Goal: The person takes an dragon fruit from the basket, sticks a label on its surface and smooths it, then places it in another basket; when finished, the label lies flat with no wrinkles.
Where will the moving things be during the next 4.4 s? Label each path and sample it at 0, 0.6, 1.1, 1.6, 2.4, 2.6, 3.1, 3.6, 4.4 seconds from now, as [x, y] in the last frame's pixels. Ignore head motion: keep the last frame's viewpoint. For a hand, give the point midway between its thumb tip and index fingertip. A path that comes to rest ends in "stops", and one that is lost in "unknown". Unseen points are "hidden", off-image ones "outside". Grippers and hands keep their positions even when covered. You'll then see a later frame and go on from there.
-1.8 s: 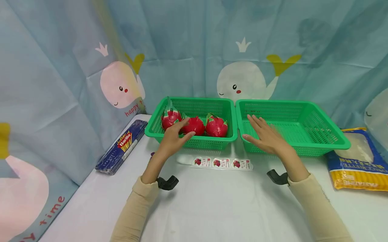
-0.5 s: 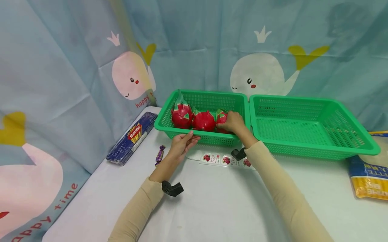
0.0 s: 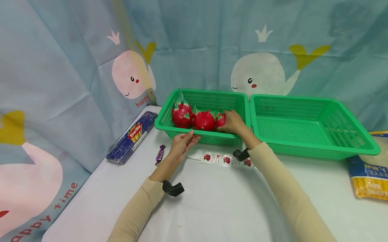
red dragon fruit: [223, 121] [236, 113] [243, 161] [236, 181] stops
white label backing strip: [221, 159] [221, 159] [221, 159] [221, 159] [221, 159] [221, 159] [227, 156] [228, 156] [230, 152]
white and red fruit sticker: [230, 161] [230, 161] [230, 161] [230, 161] [230, 161] [230, 161] [233, 157] [234, 158] [237, 152]
left hand: [191, 132] [190, 132] [190, 132] [190, 132] [191, 132] [191, 131] [193, 133] [203, 143] [205, 147]
right hand: [218, 120] [230, 108] [236, 159] [229, 182] [247, 161] [255, 160] [256, 163] [260, 161] [265, 152]

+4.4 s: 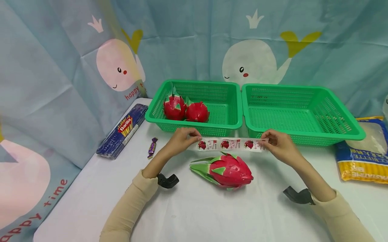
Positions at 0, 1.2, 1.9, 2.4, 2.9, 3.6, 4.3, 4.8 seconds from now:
white and red fruit sticker: [207, 145] [222, 142] [227, 140] [233, 145] [235, 154] [240, 168] stops
white and red fruit sticker: [229, 144] hidden [240, 148] hidden hidden [229, 145] stops
left hand: [198, 140] [213, 134] [210, 136] [206, 137] [227, 150] [228, 169] [233, 173] [228, 170]
right hand: [257, 143] [221, 139] [228, 137] [233, 141] [233, 148] [239, 161] stops

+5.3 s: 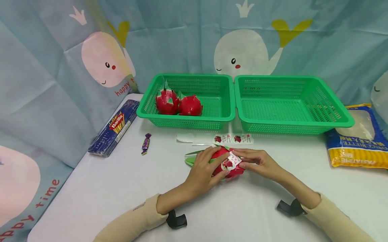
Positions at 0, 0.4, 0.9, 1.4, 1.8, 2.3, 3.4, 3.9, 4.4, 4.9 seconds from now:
red dragon fruit: [227, 163] [227, 163] [226, 163] [224, 163] [220, 165] [221, 165] [281, 126] [305, 111] stops
white and red fruit sticker: [231, 161] [230, 161] [229, 159] [227, 160] [227, 164] [225, 165] [284, 129] [307, 114] [306, 109] [308, 109]
left hand: [225, 164] [223, 166] [223, 163] [220, 166] [199, 136] [180, 120] stops
right hand: [234, 161] [234, 165] [233, 162] [232, 169] [213, 162] [208, 160] unknown

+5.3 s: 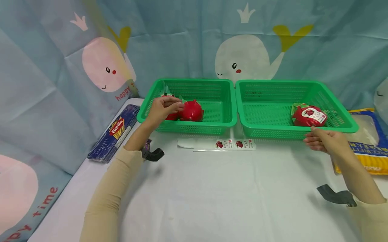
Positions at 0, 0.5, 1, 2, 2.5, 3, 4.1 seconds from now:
red dragon fruit: [192, 112] [192, 111] [200, 111] [210, 84] [220, 156] [226, 176] [225, 176]
left hand: [178, 104] [184, 106] [195, 109] [204, 86] [212, 157] [221, 179] [201, 144]
right hand: [308, 132] [306, 133] [306, 132] [308, 131] [308, 132] [308, 132] [236, 144]

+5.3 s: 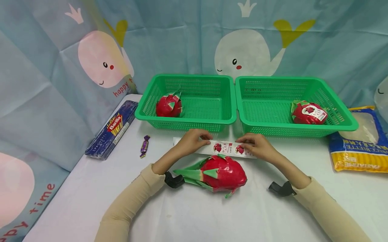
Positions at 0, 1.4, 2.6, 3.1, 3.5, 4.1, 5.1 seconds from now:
white and red fruit sticker: [222, 147] [233, 138] [234, 167] [233, 171] [233, 171] [232, 171] [230, 171]
left hand: [208, 142] [201, 139] [220, 167] [218, 173] [223, 171] [225, 177] [223, 175]
right hand: [236, 145] [231, 134] [237, 160] [235, 164] [236, 159] [234, 169] [235, 179]

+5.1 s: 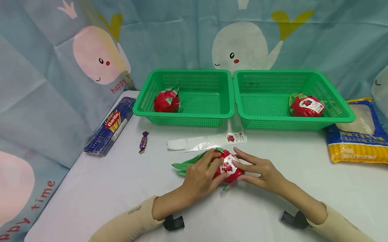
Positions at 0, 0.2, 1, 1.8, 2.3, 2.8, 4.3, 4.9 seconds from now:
red dragon fruit: [224, 167] [224, 167] [220, 167] [222, 168] [258, 118] [280, 97] [277, 106] [277, 106]
white and red fruit sticker: [229, 165] [229, 165] [228, 167] [229, 170] [269, 124] [284, 102] [282, 107] [282, 107]
left hand: [222, 169] [222, 169] [191, 129] [176, 118] [177, 118] [177, 118] [157, 98] [158, 97]
right hand: [233, 173] [233, 178] [212, 157] [206, 162] [251, 105] [281, 82] [278, 135] [297, 123]

